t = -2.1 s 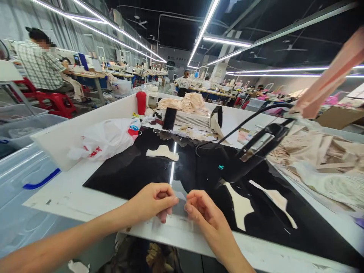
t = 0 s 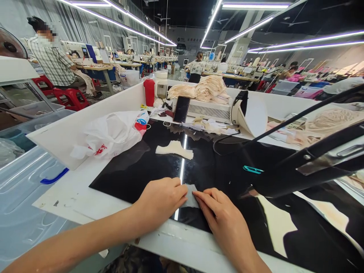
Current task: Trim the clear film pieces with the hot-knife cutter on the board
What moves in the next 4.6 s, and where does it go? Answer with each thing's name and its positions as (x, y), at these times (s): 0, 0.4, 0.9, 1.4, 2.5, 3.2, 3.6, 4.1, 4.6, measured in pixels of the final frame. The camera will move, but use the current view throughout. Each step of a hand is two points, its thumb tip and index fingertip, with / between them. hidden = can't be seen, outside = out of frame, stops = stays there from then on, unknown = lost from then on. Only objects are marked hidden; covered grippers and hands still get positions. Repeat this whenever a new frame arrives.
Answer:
clear film piece: (191, 196) (194, 196) (194, 198) (204, 208) stops
black hot-knife cutter: (310, 165) (310, 165) (310, 165) (318, 161) (269, 152) (269, 153) (265, 152) (257, 151) (281, 153)
left hand: (184, 197)/(178, 200) (189, 204)/(191, 204) (194, 206)/(193, 201) (207, 230)/(195, 211) (206, 230)/(197, 210) (207, 229)/(196, 211) (206, 228)/(197, 209) (204, 231)/(198, 208) (204, 226)/(199, 210)
right hand: (199, 199)/(193, 193) (199, 200)/(193, 193) (199, 200)/(193, 194) (320, 176)/(352, 140) (232, 156)/(252, 149) (234, 154)/(253, 148) (232, 154)/(249, 147) (228, 152)/(243, 146) (250, 152)/(264, 148)

